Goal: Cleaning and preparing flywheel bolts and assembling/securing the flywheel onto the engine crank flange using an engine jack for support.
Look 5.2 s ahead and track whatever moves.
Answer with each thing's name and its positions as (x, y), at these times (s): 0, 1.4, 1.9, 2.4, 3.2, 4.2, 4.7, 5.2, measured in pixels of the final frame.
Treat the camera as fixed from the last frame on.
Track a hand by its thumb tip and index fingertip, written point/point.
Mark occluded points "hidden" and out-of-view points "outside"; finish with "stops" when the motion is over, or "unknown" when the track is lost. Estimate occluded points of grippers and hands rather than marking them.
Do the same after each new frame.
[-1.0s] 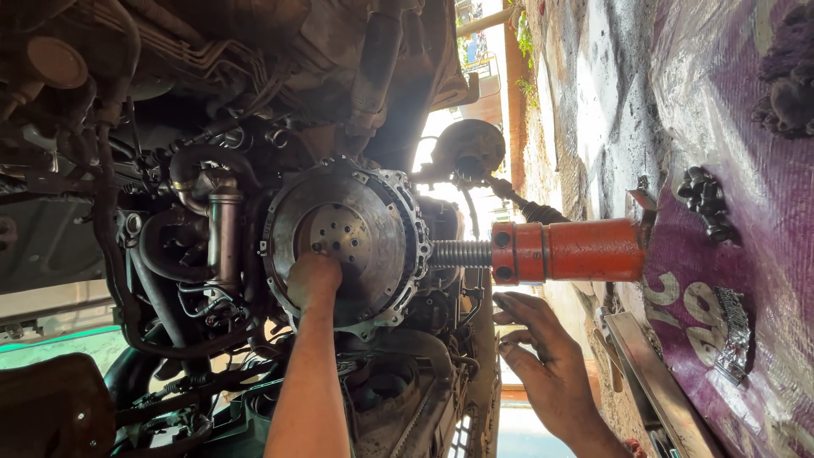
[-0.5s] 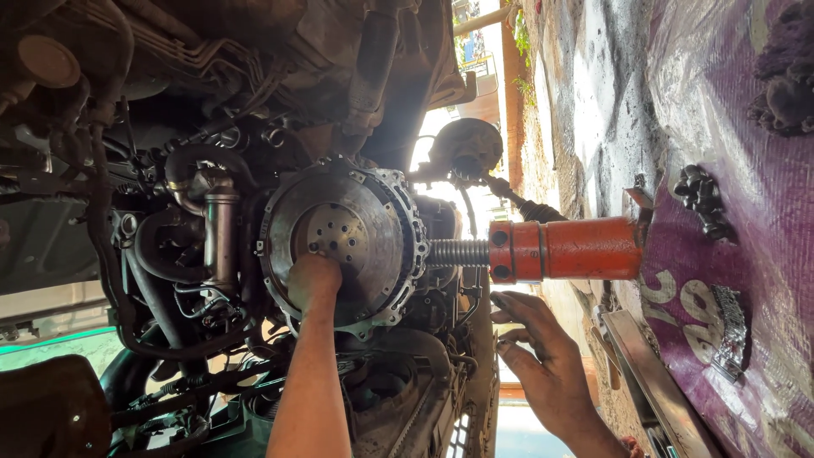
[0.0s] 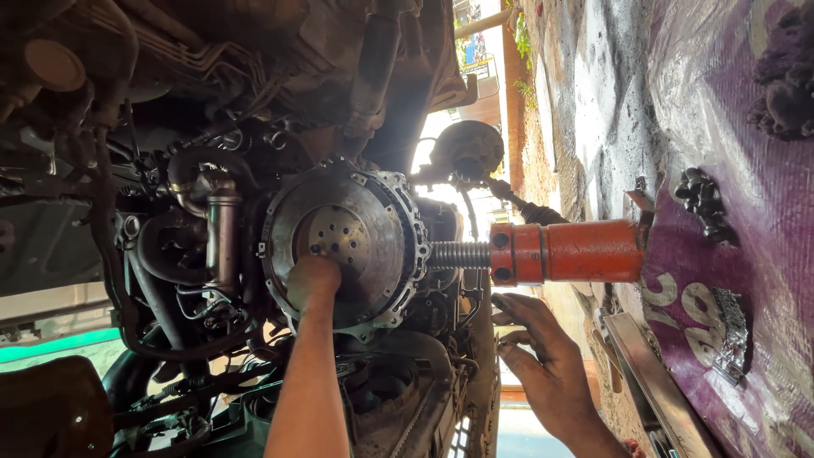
black flywheel bolt: hidden hidden hidden hidden (698, 221) (439, 334) (448, 333) (446, 331)
right hand: (504, 351)/(498, 300) (510, 346)/(506, 294) (513, 344)/(509, 293) (521, 337)/(519, 287) (536, 323)/(531, 286) (472, 381)/(456, 333) (481, 380)/(458, 329) (480, 375)/(458, 326)

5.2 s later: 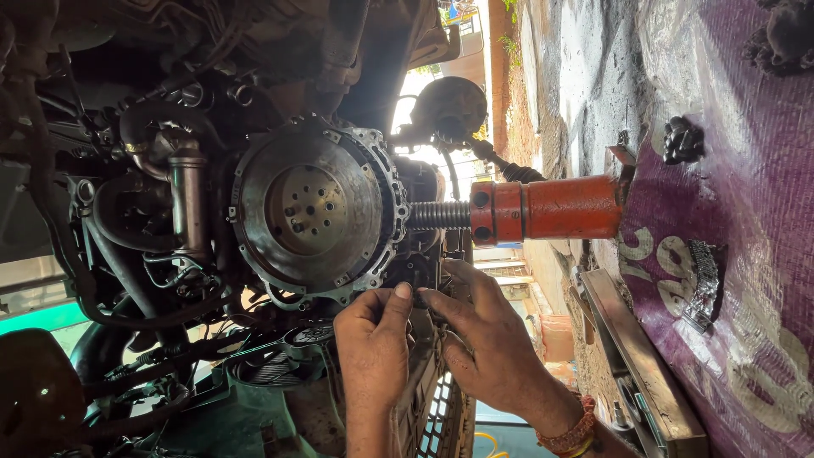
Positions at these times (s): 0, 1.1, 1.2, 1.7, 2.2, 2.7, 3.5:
black flywheel bolt: (417, 296) (430, 307) (431, 308) (427, 316) (422, 306) (418, 299) (408, 298)
left hand: (403, 287)/(414, 302) (416, 291)/(422, 309) (415, 288)/(424, 309) (414, 284)/(424, 323) (406, 286)/(417, 324) (399, 285)/(412, 329) (386, 285)/(403, 318)
right hand: (453, 343)/(429, 291) (447, 334)/(434, 303) (446, 335)/(434, 303) (440, 337)/(428, 308) (441, 332)/(428, 302) (449, 324)/(423, 290) (450, 332)/(417, 298)

